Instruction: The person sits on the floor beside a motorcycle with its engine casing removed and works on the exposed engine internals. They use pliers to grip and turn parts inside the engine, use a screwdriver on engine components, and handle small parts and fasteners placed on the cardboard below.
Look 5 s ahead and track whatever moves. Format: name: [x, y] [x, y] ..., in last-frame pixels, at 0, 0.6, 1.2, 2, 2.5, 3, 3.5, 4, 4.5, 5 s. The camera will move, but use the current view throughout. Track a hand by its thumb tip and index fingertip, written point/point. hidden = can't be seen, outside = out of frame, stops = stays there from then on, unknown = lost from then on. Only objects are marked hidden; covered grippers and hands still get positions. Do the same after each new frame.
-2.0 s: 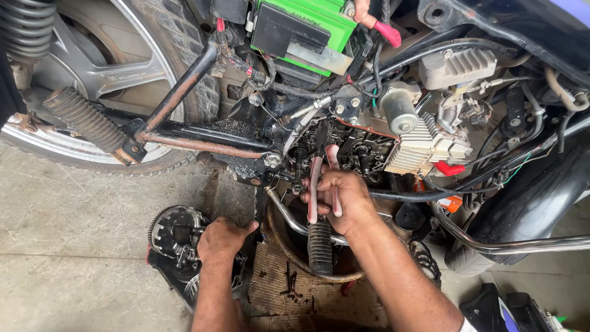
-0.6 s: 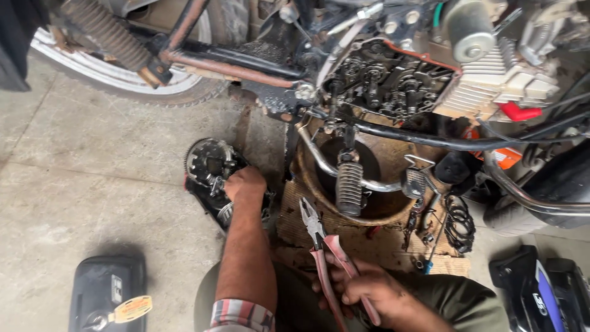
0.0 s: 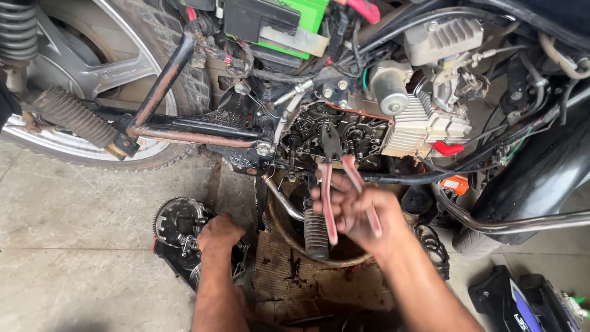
pliers with pink-red handles: [337, 170] [326, 147] [291, 233] [273, 283] [330, 209] [322, 150] [317, 146] [275, 257] [272, 267] [292, 291]
left hand: [239, 229]/[231, 223] [245, 225]/[233, 220] [241, 194]/[254, 200] [225, 227]/[222, 228] [223, 226]/[221, 229] [239, 218]/[224, 218] [242, 215]/[225, 217] [248, 195]/[255, 199] [253, 214]/[253, 222] [224, 224]/[221, 226]
right hand: [362, 209]/[319, 173] [344, 174]/[312, 142] [322, 274]/[277, 233] [300, 322]/[261, 292] [357, 253]/[310, 211] [336, 175]/[305, 150] [323, 170]/[300, 145] [298, 293]/[262, 260] [296, 302]/[264, 272] outside/[282, 297]

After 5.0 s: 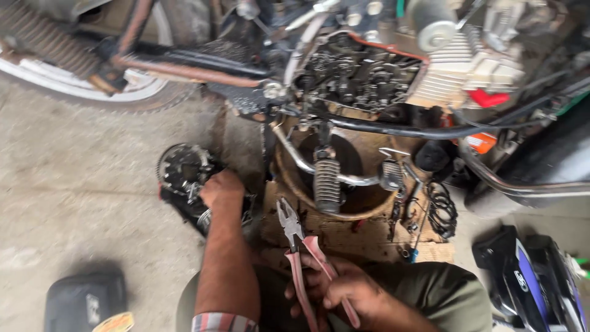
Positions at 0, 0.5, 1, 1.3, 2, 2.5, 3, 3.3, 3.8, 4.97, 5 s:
pliers with pink-red handles: [302, 253] [352, 137] [362, 126] [367, 120] [351, 105] [346, 99] [351, 97] [351, 94] [352, 86] [326, 190] [324, 197]
left hand: [230, 178]/[228, 180] [253, 170]/[237, 169] [303, 132]/[301, 109] [315, 92]/[322, 43] [318, 87]/[318, 51] [318, 85]/[322, 50] [316, 86]/[322, 50] [318, 86]/[321, 51] [326, 90]/[322, 47] [298, 117]/[304, 101] [291, 127]/[298, 113]
right hand: [337, 299]/[292, 257] [378, 184]/[330, 135] [387, 164]/[343, 124] [394, 163]/[346, 121] [376, 141]/[330, 105] [365, 130]/[327, 99] [377, 120]/[329, 94] [378, 119]/[334, 93] [380, 100]/[335, 83] [346, 241]/[308, 190] [346, 251]/[307, 199]

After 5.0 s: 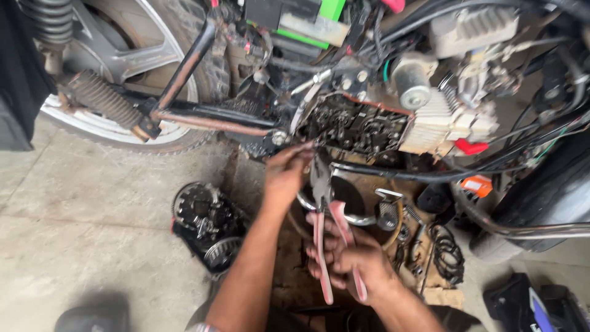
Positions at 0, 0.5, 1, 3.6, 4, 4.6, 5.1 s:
pliers with pink-red handles: [328, 218] [302, 253] [325, 289] hidden hidden hidden hidden
left hand: [301, 156]/[308, 144] [265, 191]/[261, 195] [245, 209]/[243, 213] [364, 137]/[336, 135] [365, 136]/[334, 129] [367, 137]/[340, 134] [365, 135]/[337, 134]
right hand: [346, 267]/[313, 219] [323, 288]/[296, 258] [348, 326]/[317, 292] unknown

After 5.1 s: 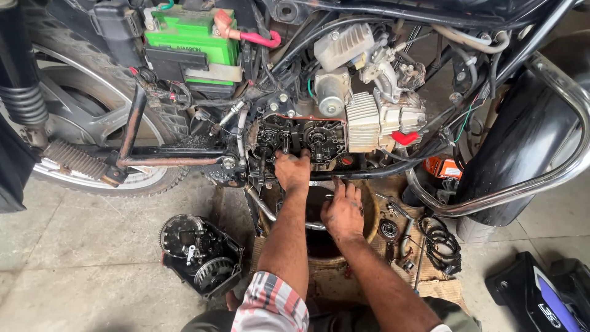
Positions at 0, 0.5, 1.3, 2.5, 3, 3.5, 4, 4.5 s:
left hand: [306, 151]/[285, 155] [308, 153]/[285, 158] [306, 155]/[282, 158] [306, 156]/[280, 158] [306, 157]/[290, 166] [307, 158]/[292, 167] [305, 160]/[293, 169] [305, 161]/[292, 173]
right hand: [329, 202]/[337, 176] [327, 204]/[334, 179] [326, 205]/[330, 189] stops

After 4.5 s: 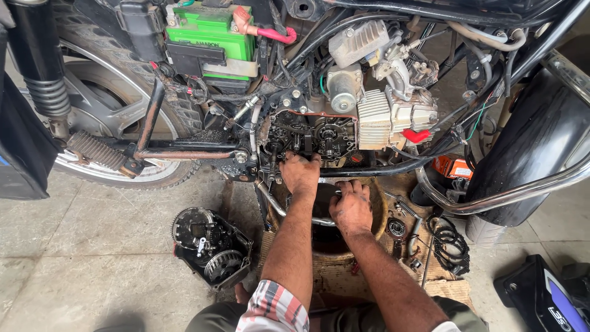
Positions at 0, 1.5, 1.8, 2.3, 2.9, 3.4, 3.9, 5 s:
gear shift shaft with lever arm and spring: [307, 153] [307, 158] [307, 159] [307, 171] [260, 231] [283, 310] [320, 299] [215, 249]
left hand: [317, 156]/[304, 167] [317, 159]/[297, 164] [319, 162]/[299, 167] [312, 172]/[303, 173] [242, 236]/[243, 233] [267, 308]/[268, 299] [313, 288]/[310, 288] [196, 252]/[193, 249]
right hand: [337, 200]/[340, 185] [336, 200]/[339, 186] [336, 199]/[339, 185] [336, 198]/[341, 184] [335, 199]/[340, 184] [349, 213]/[352, 190] [342, 299]/[337, 278] [345, 285]/[347, 264]

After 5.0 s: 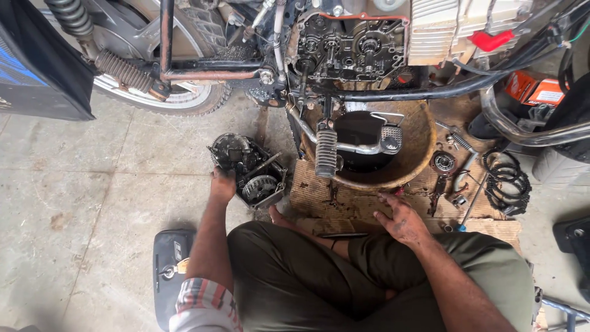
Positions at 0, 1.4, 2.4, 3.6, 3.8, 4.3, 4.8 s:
left hand: [234, 173]/[231, 170] [286, 136]/[284, 138] [290, 132]/[288, 134] [290, 138]/[289, 140] stops
right hand: [375, 213]/[380, 194] [399, 192]/[402, 180] [507, 24]/[522, 34] [496, 26]/[499, 40] [509, 21]/[522, 35] [472, 52]/[495, 25] [364, 210]/[365, 205]

